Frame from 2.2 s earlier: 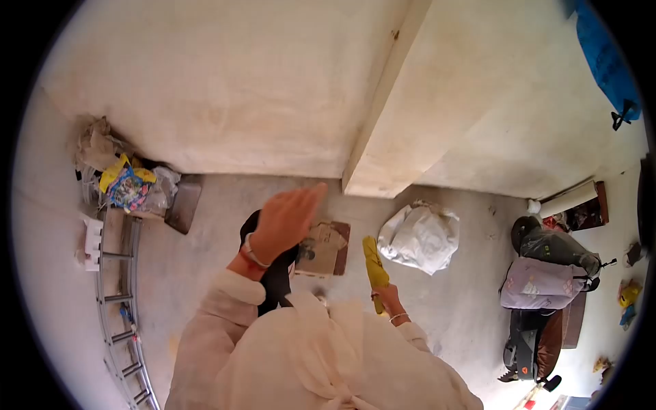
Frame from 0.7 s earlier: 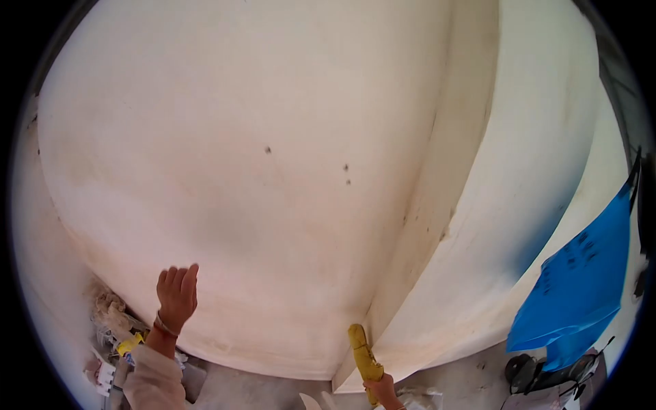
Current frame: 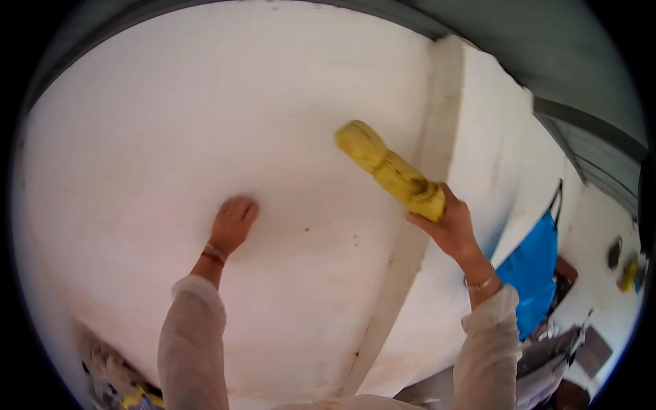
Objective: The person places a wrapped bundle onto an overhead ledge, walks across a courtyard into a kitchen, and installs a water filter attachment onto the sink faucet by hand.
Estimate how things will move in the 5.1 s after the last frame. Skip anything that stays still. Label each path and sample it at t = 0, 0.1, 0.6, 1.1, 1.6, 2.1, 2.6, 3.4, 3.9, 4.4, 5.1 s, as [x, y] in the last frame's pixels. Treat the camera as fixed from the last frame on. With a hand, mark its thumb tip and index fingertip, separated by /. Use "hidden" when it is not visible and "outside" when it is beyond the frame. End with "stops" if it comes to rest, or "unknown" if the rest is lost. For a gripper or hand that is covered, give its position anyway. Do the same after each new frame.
yellow wrapped bundle: [391, 171] [396, 158] [480, 32] [472, 36] [484, 43] [480, 45] [472, 39] [491, 48] [477, 44] hidden hidden
left hand: [249, 214]/[257, 206] [249, 214]/[255, 206] [251, 214]/[255, 205] [281, 190]/[288, 184] [464, 52]/[478, 44] [463, 45]/[469, 35] [447, 35]/[450, 24] [449, 149]/[454, 141] [368, 168]/[381, 159] [248, 322]/[256, 325] outside
right hand: [412, 215]/[428, 195] [422, 201]/[439, 178] [497, 63]/[505, 46] [499, 59]/[500, 46] [487, 54]/[489, 41] [476, 51]/[477, 40] [477, 59]/[475, 49] [465, 44]/[458, 21] [436, 27]/[446, 24] [452, 147]/[451, 141] outside

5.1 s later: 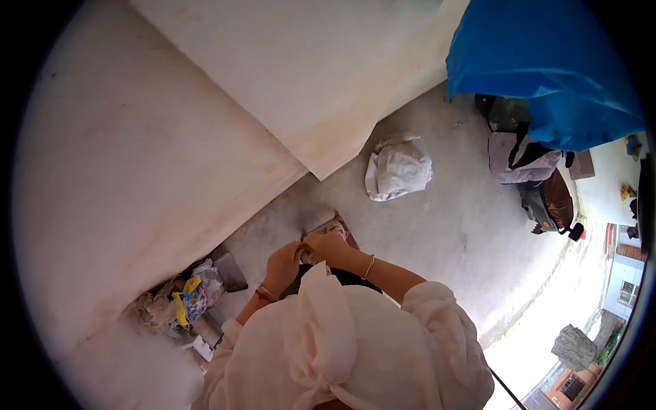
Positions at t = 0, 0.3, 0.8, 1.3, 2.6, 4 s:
thin piece of wire: [303, 244] [330, 233] [325, 250] hidden hidden hidden
left hand: [300, 250]/[302, 248] [325, 238]/[326, 237] [316, 253]/[317, 250] [313, 309]/[314, 306] [502, 306]/[502, 305] [530, 344]/[531, 343]
right hand: [310, 254]/[307, 245] [336, 238]/[335, 237] [333, 250]/[334, 248] [352, 310]/[351, 308] [476, 337]/[475, 336] [491, 365]/[491, 363]

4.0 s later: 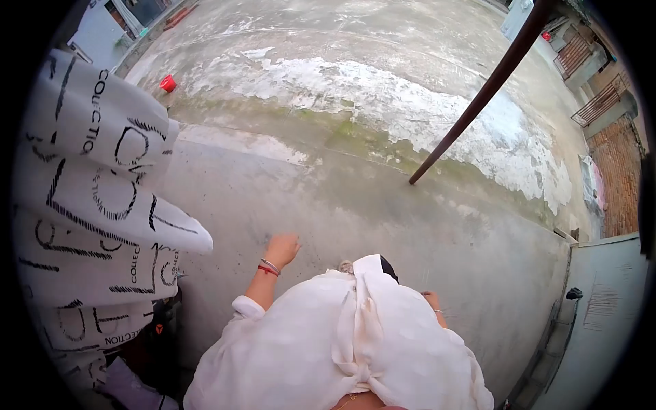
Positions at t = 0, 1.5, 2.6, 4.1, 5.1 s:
left hand: [299, 246]/[294, 242] [265, 23]/[265, 23] outside outside outside
right hand: [421, 297]/[418, 295] [345, 66]/[345, 69] [332, 3]/[334, 5] outside outside

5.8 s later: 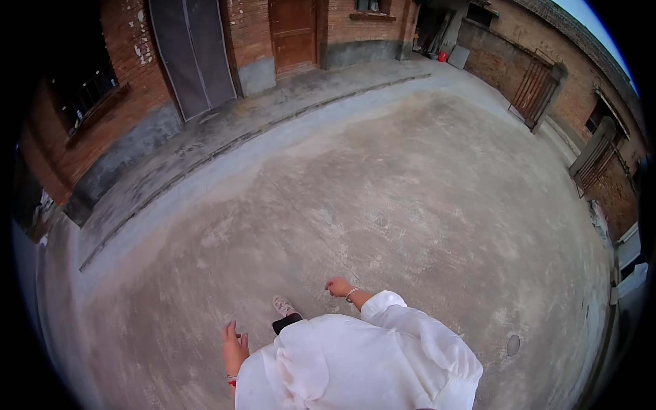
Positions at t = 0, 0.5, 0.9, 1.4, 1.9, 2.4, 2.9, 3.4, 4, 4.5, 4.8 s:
striped mesh curtain panel: [178, 56] [178, 56] [178, 56] [178, 56] [178, 56] [178, 56] [178, 56] [167, 37] [160, 37] hidden hidden
striped mesh curtain panel: [212, 49] [212, 49] [212, 49] [212, 49] [212, 49] [212, 49] [200, 18] [203, 15] [198, 22] hidden hidden
left hand: [245, 337]/[236, 324] [182, 203]/[181, 194] [177, 152]/[176, 149] [165, 119]/[164, 118] [177, 85]/[178, 84] [175, 62]/[176, 60] [172, 50]/[173, 49] [181, 34]/[181, 33] [163, 38]/[159, 39] [154, 43]/[154, 40] [151, 56]/[151, 56]
right hand: [331, 291]/[325, 288] [317, 246]/[320, 249] [259, 172]/[258, 175] [222, 125]/[222, 126] [228, 108]/[226, 110] [200, 52]/[200, 53] [188, 36]/[188, 36] [190, 33]/[190, 33] [191, 31]/[191, 31] [177, 50]/[176, 51] [169, 57]/[169, 57]

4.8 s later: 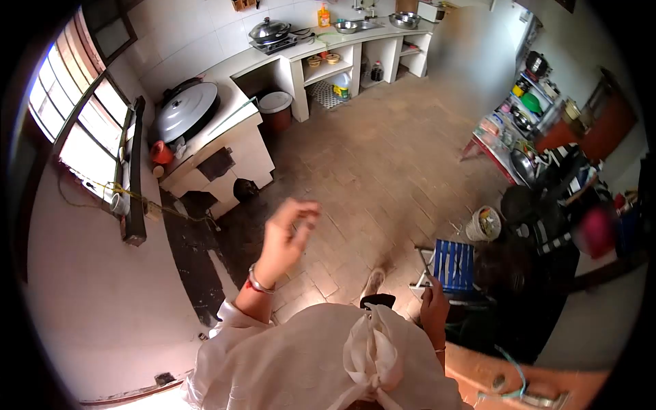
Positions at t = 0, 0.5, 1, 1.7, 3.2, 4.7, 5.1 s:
thin piece of wire: hidden [429, 144] [398, 88] [409, 49] outside hidden hidden
left hand: [307, 221]/[316, 213] [424, 137]/[424, 136] [386, 73]/[389, 76] [407, 46]/[408, 48] [362, 14]/[362, 14] [359, 2]/[358, 3] outside
right hand: [429, 289]/[430, 280] [436, 145]/[434, 144] [406, 89]/[406, 91] [413, 51]/[413, 51] outside outside outside

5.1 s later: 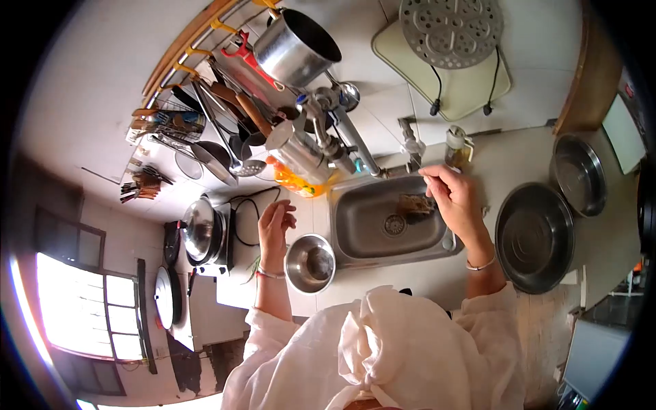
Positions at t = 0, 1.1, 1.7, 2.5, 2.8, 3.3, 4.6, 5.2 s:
thin piece of wire: hidden hidden [361, 188] [362, 128] [361, 106] [350, 83] [355, 97] [352, 115]
left hand: [282, 207]/[289, 203] [226, 192]/[230, 182] [353, 192]/[363, 192] [306, 139]/[313, 127] [311, 121]/[319, 112] [349, 95]/[352, 94] [342, 100]/[350, 100] [359, 103]/[360, 105]
right hand: [429, 178]/[425, 173] [396, 153]/[389, 155] [363, 183]/[365, 183] [391, 103]/[385, 105] [372, 88]/[367, 93] [355, 85]/[354, 85] [362, 99]/[362, 98] [356, 122]/[356, 119]

